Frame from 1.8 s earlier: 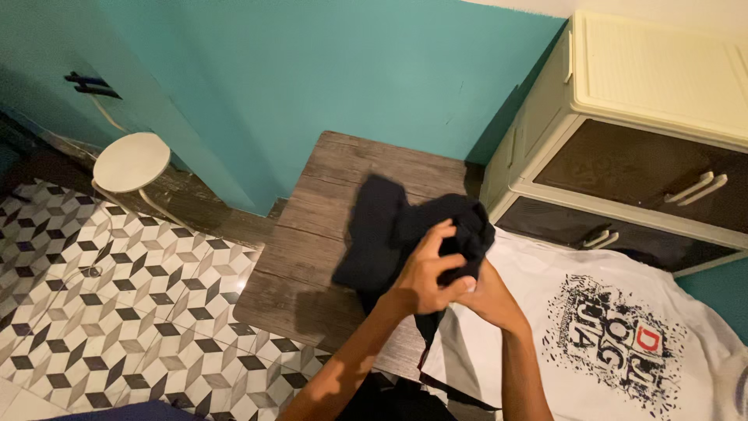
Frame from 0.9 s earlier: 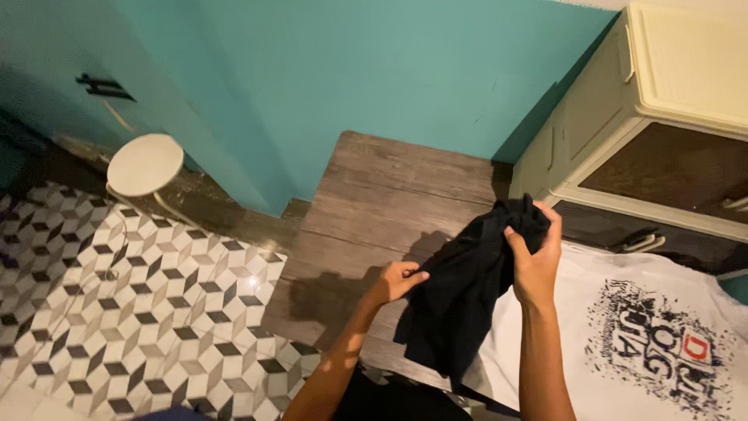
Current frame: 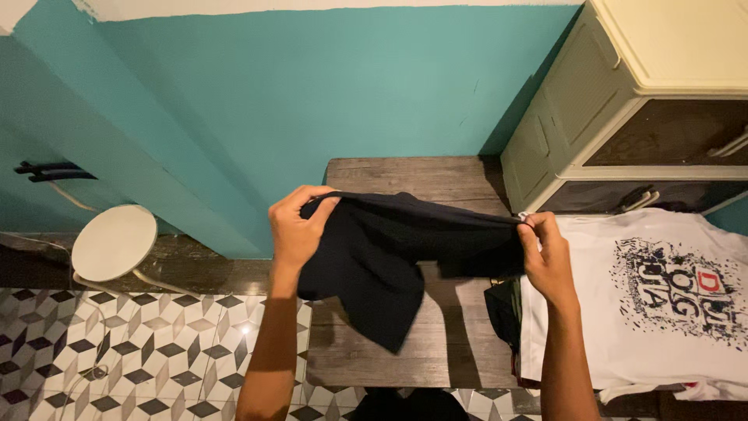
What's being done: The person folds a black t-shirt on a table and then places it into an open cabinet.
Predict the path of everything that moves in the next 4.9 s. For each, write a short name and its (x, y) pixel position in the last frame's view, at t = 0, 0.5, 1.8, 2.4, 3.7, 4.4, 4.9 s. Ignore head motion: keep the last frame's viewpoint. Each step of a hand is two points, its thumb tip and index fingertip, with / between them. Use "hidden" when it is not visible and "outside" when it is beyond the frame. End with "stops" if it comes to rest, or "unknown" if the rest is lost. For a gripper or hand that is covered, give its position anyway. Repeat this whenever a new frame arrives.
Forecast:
black t-shirt: (397, 249) (406, 275) (411, 230) (495, 193) (411, 250) (423, 246) (439, 214)
left hand: (334, 194)/(330, 189) (325, 233)/(323, 227) (363, 197)/(357, 198) (410, 241)/(410, 256) (328, 296)/(332, 303) (257, 233)/(270, 245) (273, 142)/(279, 148)
right hand: (519, 225)/(524, 225) (512, 269)/(508, 268) (545, 147)/(536, 148) (573, 38)/(560, 29) (480, 309)/(480, 300) (601, 228)/(599, 217) (566, 125)/(572, 116)

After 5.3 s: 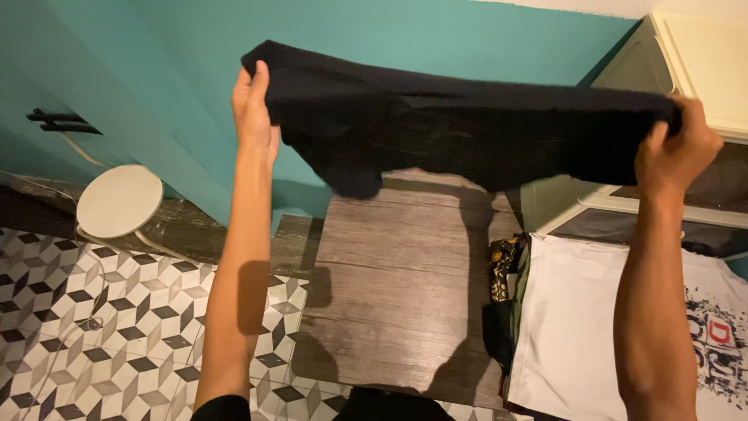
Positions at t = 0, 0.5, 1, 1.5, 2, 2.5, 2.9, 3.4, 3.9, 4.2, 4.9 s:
black t-shirt: (450, 131) (417, 211) (413, 258) (413, 276) (417, 258) (459, 209) (463, 154) (436, 252) (431, 283) (433, 287) (434, 291)
left hand: (259, 63)/(273, 51) (295, 216)/(290, 213) (298, 303)/(296, 306) (300, 321)/(299, 341) (282, 259)/(282, 266) (282, 109)/(283, 130) (278, 98)/(292, 94) (308, 271)/(303, 273) (312, 328)/(309, 346) (310, 348)/(314, 351) (342, 386)/(340, 380)
right hand: (665, 135)/(664, 115) (555, 264)/(554, 251) (503, 334)/(509, 331) (496, 360)/(511, 358) (581, 327)/(573, 303) (687, 150)/(681, 146) (721, 174)/(704, 171) (565, 331)/(552, 312) (554, 383)/(541, 351) (562, 388)/(548, 356) (558, 383)/(549, 357)

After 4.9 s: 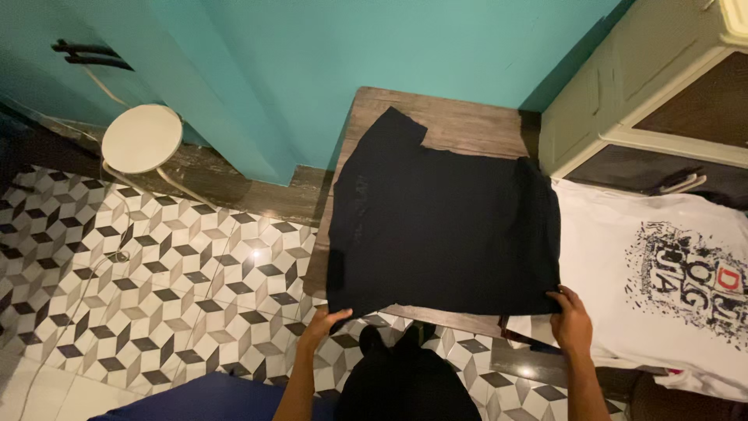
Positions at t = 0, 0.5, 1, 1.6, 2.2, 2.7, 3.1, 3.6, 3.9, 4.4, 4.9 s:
black t-shirt: (442, 228) (440, 226) (443, 235) (435, 228) (449, 204) (444, 199) (438, 205) (440, 208) (438, 210) (430, 218) (415, 224)
left hand: (349, 311)/(347, 308) (337, 298)/(339, 309) (357, 317)/(342, 315) (333, 308)/(310, 298) (335, 205)/(338, 193) (351, 174)/(355, 161) (319, 221)/(319, 214) (337, 254)/(331, 239) (337, 253)/(332, 241) (309, 249)/(307, 248) (296, 256)/(290, 243)
right hand: (556, 316)/(550, 291) (578, 304)/(571, 287) (569, 312)/(561, 300) (579, 285)/(571, 274) (577, 206)/(573, 215) (566, 198)/(567, 202) (563, 213)/(564, 210) (542, 244)/(564, 233) (548, 242)/(559, 247) (538, 271)/(534, 275) (535, 269)/(545, 276)

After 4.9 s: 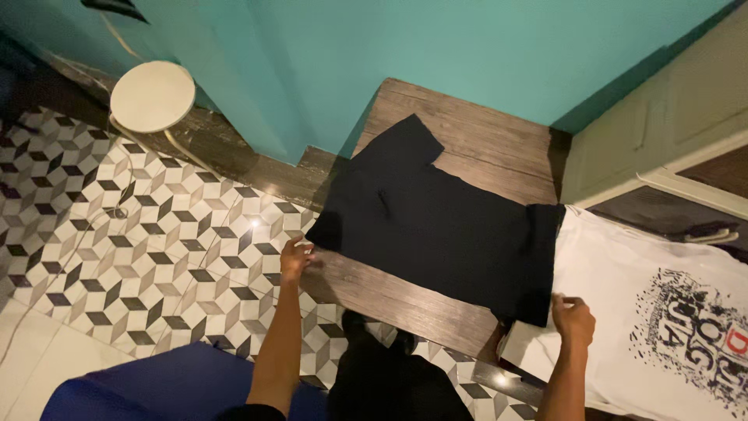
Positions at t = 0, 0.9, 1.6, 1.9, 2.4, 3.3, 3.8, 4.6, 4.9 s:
left hand: (308, 245)/(303, 230) (313, 245)/(312, 234) (313, 243)/(311, 237) (313, 242)/(310, 238) (308, 235)/(305, 238) (326, 219)/(322, 216) (332, 208)/(324, 211) (349, 192)/(347, 178) (348, 181)/(343, 171)
right hand: (552, 293)/(561, 301) (343, 230)/(329, 216) (327, 224)/(326, 222) (326, 215)/(326, 210) (409, 271)/(417, 255) (441, 295)/(464, 275) (443, 295)/(467, 277) stops

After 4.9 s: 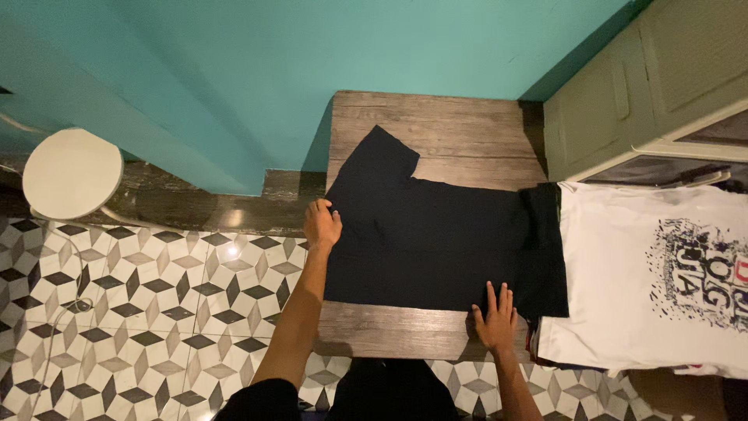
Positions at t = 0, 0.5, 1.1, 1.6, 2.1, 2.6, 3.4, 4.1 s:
left hand: (337, 213)/(328, 203) (380, 280)/(367, 251) (338, 310)/(327, 285) (310, 280)/(292, 266) (344, 230)/(329, 209) (347, 218)/(338, 209) (320, 275)/(328, 273) (324, 222)/(312, 205)
right hand: (473, 304)/(489, 280) (515, 292)/(536, 269) (510, 291)/(534, 269) (457, 253)/(472, 237) (384, 238)/(402, 216) (388, 232)/(390, 232) (393, 282)/(385, 272) (391, 285)/(387, 274)

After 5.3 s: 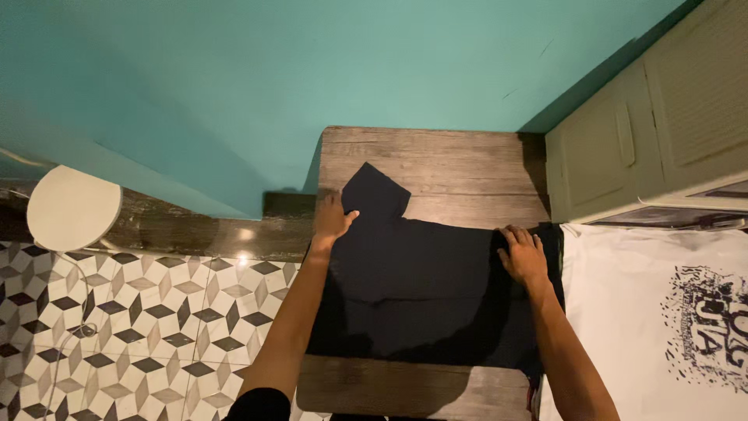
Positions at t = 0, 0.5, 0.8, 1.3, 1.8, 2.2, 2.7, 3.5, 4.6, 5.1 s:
black t-shirt: (432, 290) (429, 291) (425, 294) (419, 296) (420, 322) (418, 328) (417, 327) (412, 326) (413, 314) (409, 312)
left hand: (358, 213)/(338, 189) (355, 211)/(346, 205) (355, 197)/(344, 194) (337, 208)/(345, 197) (312, 282)/(312, 280) (308, 353)/(310, 350) (297, 310)/(301, 306) (293, 270)/(293, 263) (367, 310)/(368, 299) (362, 308)/(359, 279)
right hand: (500, 252)/(503, 229) (507, 252)/(505, 229) (512, 252)/(517, 230) (524, 274)/(527, 257) (539, 316)/(541, 305) (541, 336)/(537, 318) (540, 337)/(537, 322) (548, 340)/(548, 333) (544, 324)/(554, 324) (526, 312)/(546, 313)

